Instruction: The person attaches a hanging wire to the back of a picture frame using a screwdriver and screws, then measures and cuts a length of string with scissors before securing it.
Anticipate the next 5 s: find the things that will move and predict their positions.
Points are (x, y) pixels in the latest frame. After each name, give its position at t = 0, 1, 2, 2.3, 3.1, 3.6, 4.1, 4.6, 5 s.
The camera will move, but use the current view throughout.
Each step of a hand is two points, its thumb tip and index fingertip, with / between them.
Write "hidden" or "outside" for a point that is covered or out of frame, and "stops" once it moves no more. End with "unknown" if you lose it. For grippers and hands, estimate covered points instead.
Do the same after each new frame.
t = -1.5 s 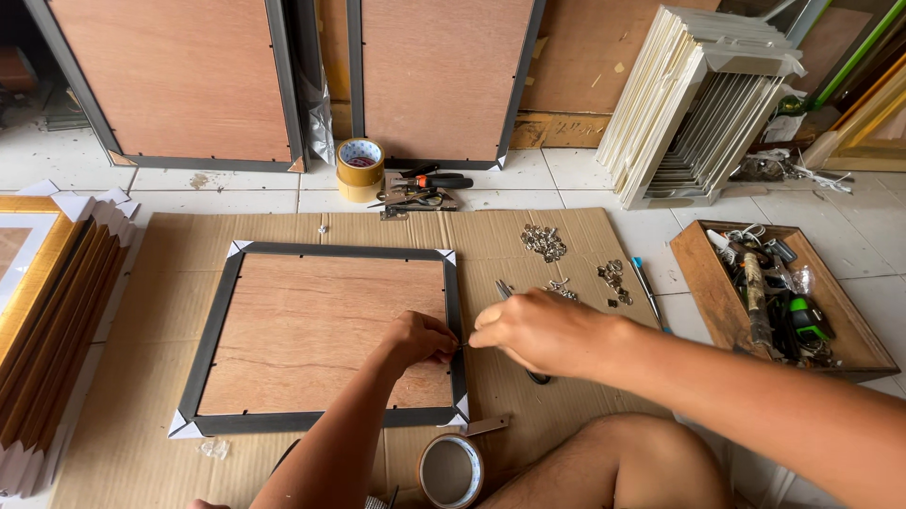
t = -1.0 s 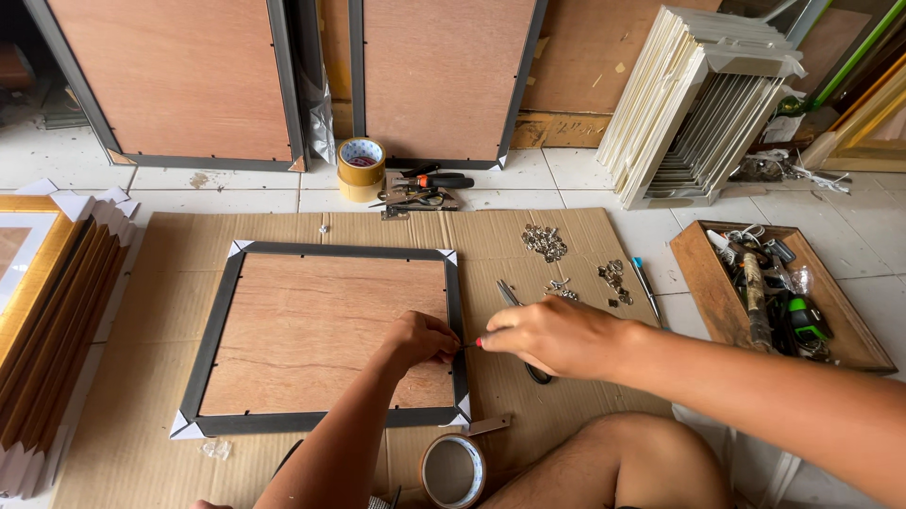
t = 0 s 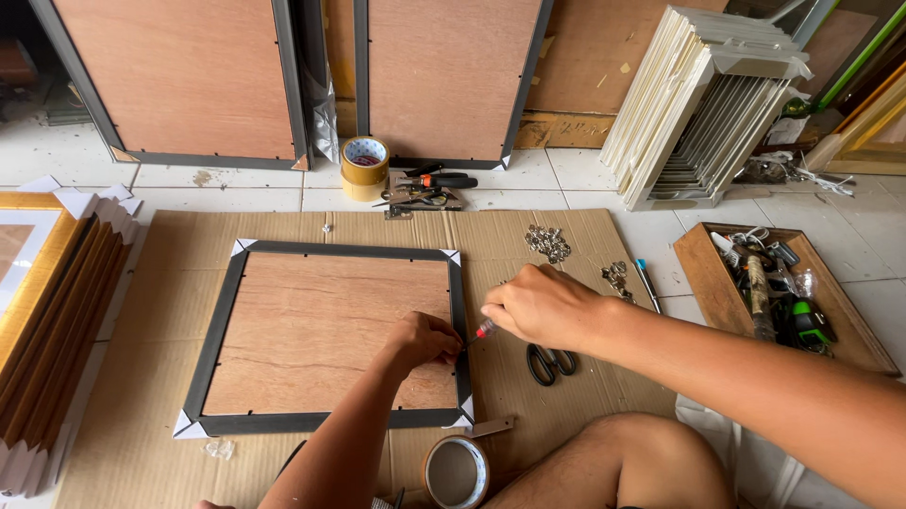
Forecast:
left hand: (456, 348)/(461, 343) (456, 348)/(461, 342) (458, 352)/(460, 344) (451, 369)/(461, 335) (457, 387)/(465, 352) stops
right hand: (493, 309)/(500, 325) (493, 312)/(507, 305) (510, 312)/(468, 312) (500, 318)/(524, 313) (491, 336)/(481, 324) (472, 322)/(453, 300) (484, 327)/(459, 306) (490, 327)/(457, 313) (508, 301)/(482, 327)

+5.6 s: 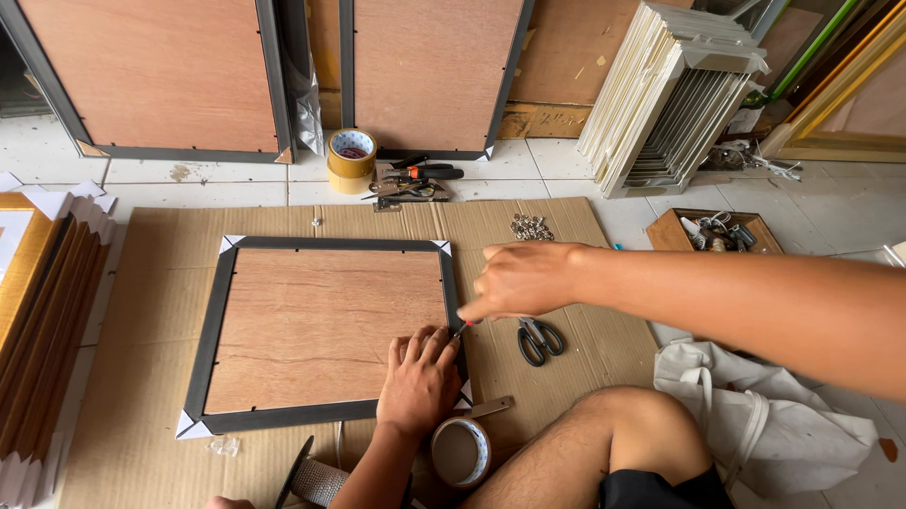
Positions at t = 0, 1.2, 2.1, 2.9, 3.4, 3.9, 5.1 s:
red-collared screwdriver: (467, 324) (475, 311) (464, 324) (478, 311) (481, 310) (490, 274) (577, 262)
small black picture frame with plywood back: (328, 331) (328, 331) (328, 331) (328, 331) (328, 331) (328, 331) (370, 321)
left hand: (453, 370)/(455, 341) (455, 371)/(456, 339) (455, 371)/(457, 340) (452, 371)/(456, 340) (454, 371)/(459, 340) (336, 371)/(324, 321) (304, 348)/(247, 330)
right hand: (490, 312)/(482, 308) (480, 291)/(483, 305) (480, 317)/(482, 317) (488, 321)/(452, 271) (470, 321)/(460, 252) (498, 320)/(494, 317) (552, 296)/(557, 279)

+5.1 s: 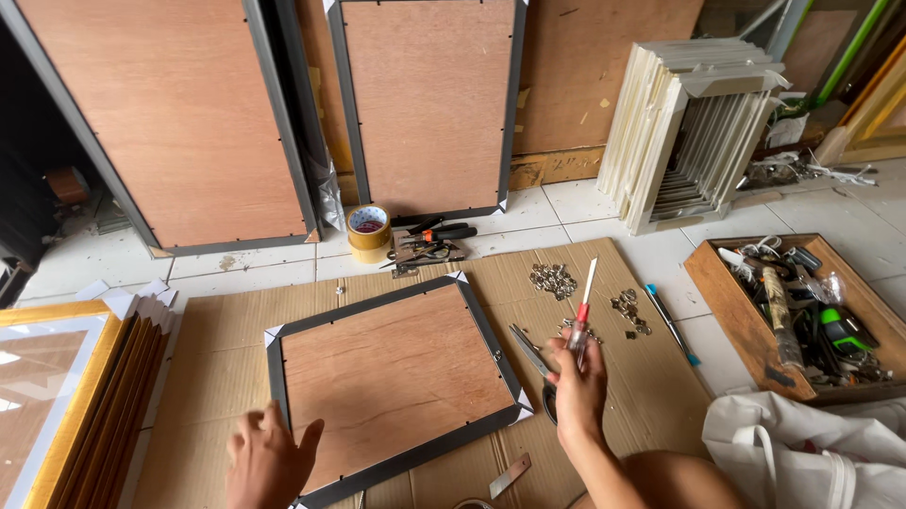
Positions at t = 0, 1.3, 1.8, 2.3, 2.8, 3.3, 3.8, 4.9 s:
red-collared screwdriver: (582, 314) (609, 275) (597, 296) (556, 332) (452, 405) (447, 406) stops
left hand: (323, 421)/(274, 406) (541, 297)/(540, 295) (544, 302)/(538, 298) (488, 390)/(485, 388) (391, 432)/(391, 427) (415, 433)/(414, 433) (414, 433)/(404, 435) (405, 435)/(391, 420)
right hand: (560, 351)/(564, 332) (600, 279)/(591, 279) (596, 302)/(588, 309) (554, 346)/(553, 353) (421, 426)/(411, 421) (421, 418)/(414, 418) (417, 422)/(413, 421) (418, 423)/(406, 421)

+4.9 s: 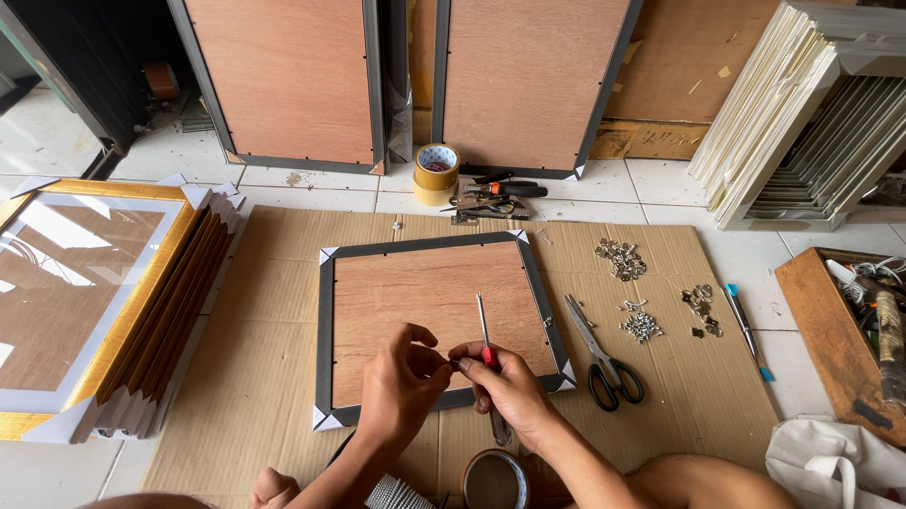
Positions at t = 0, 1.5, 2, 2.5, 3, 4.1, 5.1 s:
red-collared screwdriver: (490, 358) (490, 362) (488, 364) (486, 363) (491, 360) (490, 365) (517, 355)
small metal ring hanger with screw: (453, 362) (452, 365) (453, 368) (456, 369) (453, 364) (455, 369) (327, 340)
left hand: (449, 370)/(436, 352) (444, 376)/(425, 352) (447, 376)/(429, 353) (458, 375)/(432, 354) (438, 378)/(430, 353) (447, 381)/(433, 355) (330, 343)/(339, 340)
right hand: (462, 362)/(449, 358) (454, 368)/(458, 363) (458, 358)/(456, 369) (461, 352)/(462, 385) (460, 357)/(460, 369) (458, 369)/(460, 375) (496, 359)/(496, 348)

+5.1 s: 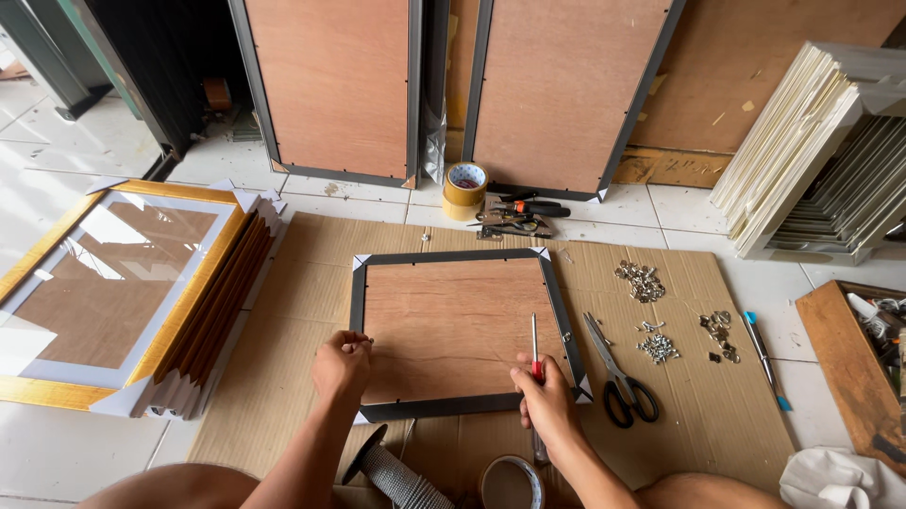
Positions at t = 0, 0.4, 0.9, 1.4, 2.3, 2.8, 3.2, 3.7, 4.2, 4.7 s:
red-collared screwdriver: (537, 369) (539, 363) (393, 357) (372, 345) (365, 351) (349, 342) stops
small metal ring hanger with screw: (358, 344) (360, 348) (363, 354) (366, 360) (366, 365) (378, 363) stops
left hand: (361, 347)/(369, 344) (399, 364)/(405, 366) (349, 363)/(347, 361) (351, 364)/(362, 360) (355, 368)/(365, 364) (372, 364)/(381, 356) stops
right hand: (516, 371)/(516, 362) (530, 379)/(529, 351) (416, 367)/(412, 354) (390, 352)/(380, 343) (384, 355)/(375, 348) (375, 342)/(359, 338) (371, 331)/(355, 336) (369, 329)/(358, 334) (346, 332)/(356, 299) (330, 344)/(363, 299)

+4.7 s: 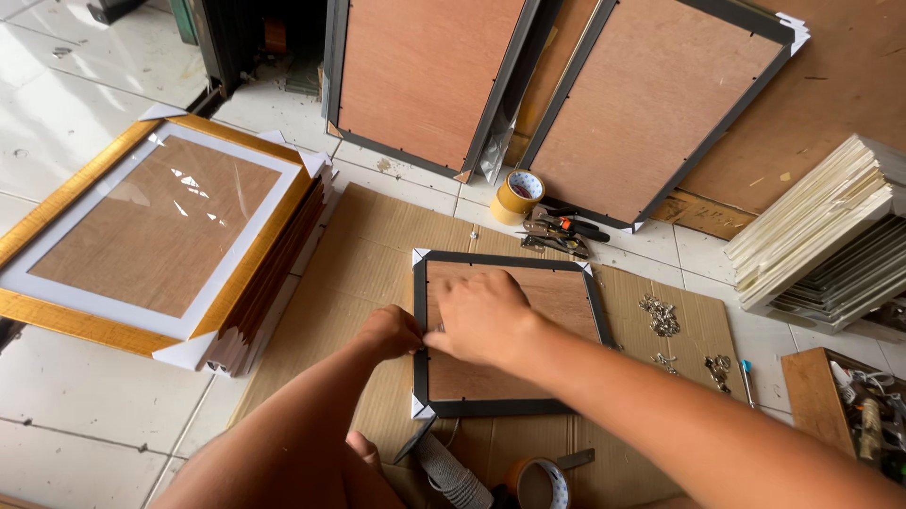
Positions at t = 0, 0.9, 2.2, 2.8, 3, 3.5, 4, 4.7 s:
red-collared screwdriver: (439, 333) (450, 333) (431, 340) (443, 332) (449, 333) (464, 335) (461, 334) (458, 339)
right hand: (425, 335)/(451, 295) (449, 330)/(454, 306) (438, 327)/(457, 331) (449, 338)/(437, 286) (448, 341)/(442, 341) (479, 316)/(488, 331) (492, 328)/(482, 320) (488, 337)/(477, 327)

